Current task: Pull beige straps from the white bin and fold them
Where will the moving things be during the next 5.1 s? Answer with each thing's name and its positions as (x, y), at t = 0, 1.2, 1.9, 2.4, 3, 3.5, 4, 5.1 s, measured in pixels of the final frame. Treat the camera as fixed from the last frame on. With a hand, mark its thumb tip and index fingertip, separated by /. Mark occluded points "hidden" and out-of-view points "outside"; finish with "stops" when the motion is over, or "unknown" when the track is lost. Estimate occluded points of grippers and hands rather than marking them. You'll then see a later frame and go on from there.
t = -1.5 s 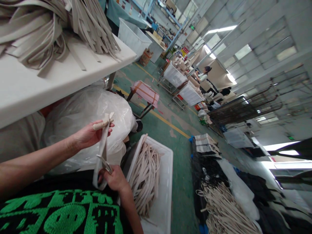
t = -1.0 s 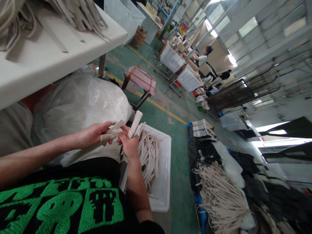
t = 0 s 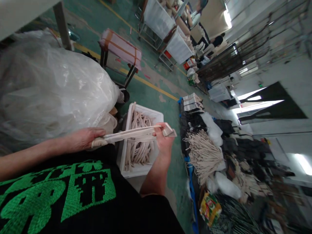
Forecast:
beige fabric strap: hidden hidden (95, 117) (106, 125) (105, 124) (89, 111) (104, 86) (93, 98)
left hand: (106, 141)/(105, 141) (87, 130)/(89, 124) (96, 126)/(92, 128) (70, 99)/(67, 100) (42, 92)/(38, 99) (76, 131)/(74, 132) (60, 125)/(56, 134) (58, 127)/(60, 123)
right hand: (156, 126)/(155, 128) (147, 133)/(147, 130) (78, 132)/(82, 126) (99, 125)/(96, 133) (99, 124)/(96, 130) (83, 110)/(79, 118) (94, 85)/(93, 90) (84, 99)/(84, 105)

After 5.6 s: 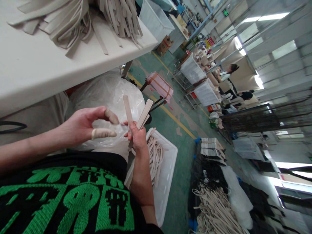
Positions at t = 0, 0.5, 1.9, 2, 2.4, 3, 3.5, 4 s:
beige fabric strap: (134, 121) (134, 113) (119, 143) (120, 143) (128, 141) (136, 144) (147, 141) (137, 145)
left hand: (113, 133)/(115, 119) (113, 133)/(112, 138) (117, 122)/(115, 124) (119, 123)/(115, 124) (131, 131)/(127, 134) (142, 146)/(133, 149) (146, 146)/(137, 150) (145, 146)/(137, 148)
right hand: (129, 120)/(124, 124) (129, 110)/(125, 114) (120, 151)/(115, 157) (121, 151)/(116, 158) (125, 145)/(117, 145) (131, 148)/(119, 149) (136, 146)/(123, 148) (128, 147)/(115, 148)

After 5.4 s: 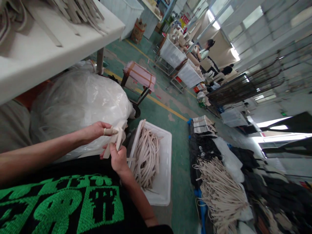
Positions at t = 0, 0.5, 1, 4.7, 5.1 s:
beige fabric strap: (117, 139) (106, 144) (123, 141) hidden hidden
beige fabric strap: hidden hidden hidden (154, 135) (100, 122)
left hand: (120, 133)/(113, 138) (113, 142)/(112, 143) (111, 123)/(116, 127) unknown
right hand: (111, 142)/(102, 149) (118, 136)/(115, 133) (117, 149)/(110, 156) (148, 134)/(142, 137) (87, 128)/(84, 135)

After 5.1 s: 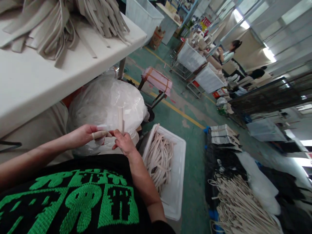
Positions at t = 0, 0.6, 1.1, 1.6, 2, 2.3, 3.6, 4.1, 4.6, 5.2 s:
beige fabric strap: (121, 124) (107, 129) (106, 143) (108, 139) (122, 126) (135, 114) (116, 138) (113, 139) (116, 138) (127, 127)
left hand: (108, 135)/(102, 143) (110, 135)/(110, 135) (118, 134)/(114, 141) (113, 120)/(111, 121) (120, 135)/(115, 132) (118, 135)/(117, 133) (111, 125)/(109, 124) (111, 125)/(108, 123) (111, 125)/(108, 124) (117, 129)/(116, 131)
right hand: (111, 129)/(107, 135) (110, 130)/(110, 131) (113, 134)/(109, 130) (123, 135)/(119, 129) (115, 126)/(117, 128) (125, 116)/(126, 119) (105, 143)/(102, 159) (102, 147)/(101, 158) (104, 143)/(104, 154) (113, 129)/(112, 134)

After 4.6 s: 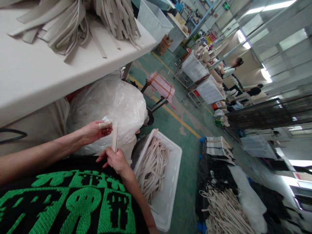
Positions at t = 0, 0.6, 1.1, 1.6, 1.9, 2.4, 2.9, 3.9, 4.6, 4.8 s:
beige fabric strap: (116, 140) (128, 131) (125, 130) (120, 141) (118, 142) (117, 140) (116, 141) (138, 145) (133, 143) (135, 143)
left hand: (112, 126)/(109, 125) (118, 132)/(116, 133) (119, 131)/(118, 135) (115, 128)/(112, 128) (113, 128)/(113, 127) (115, 124)/(113, 126) (120, 133)/(115, 135) (144, 148)/(137, 152) (139, 144)/(133, 147) (138, 147)/(130, 151)
right hand: (103, 144)/(101, 155) (114, 131)/(112, 136) (113, 134)/(111, 138) (109, 146)/(107, 152) (107, 147)/(105, 153) (105, 146)/(103, 154) (103, 146)/(101, 156) (134, 153)/(120, 153) (127, 149)/(114, 152) (129, 148)/(116, 152)

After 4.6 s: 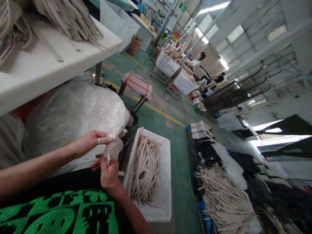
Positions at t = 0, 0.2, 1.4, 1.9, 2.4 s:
beige fabric strap: (112, 146) (115, 145) (112, 146) (105, 158) (118, 152)
left hand: (116, 144)/(112, 149) (116, 148)/(109, 154) (110, 149)/(105, 156) (90, 175)/(82, 179) (80, 141)/(93, 135)
right hand: (106, 154)/(94, 161) (108, 152)/(96, 160) (100, 151)/(92, 165) unknown

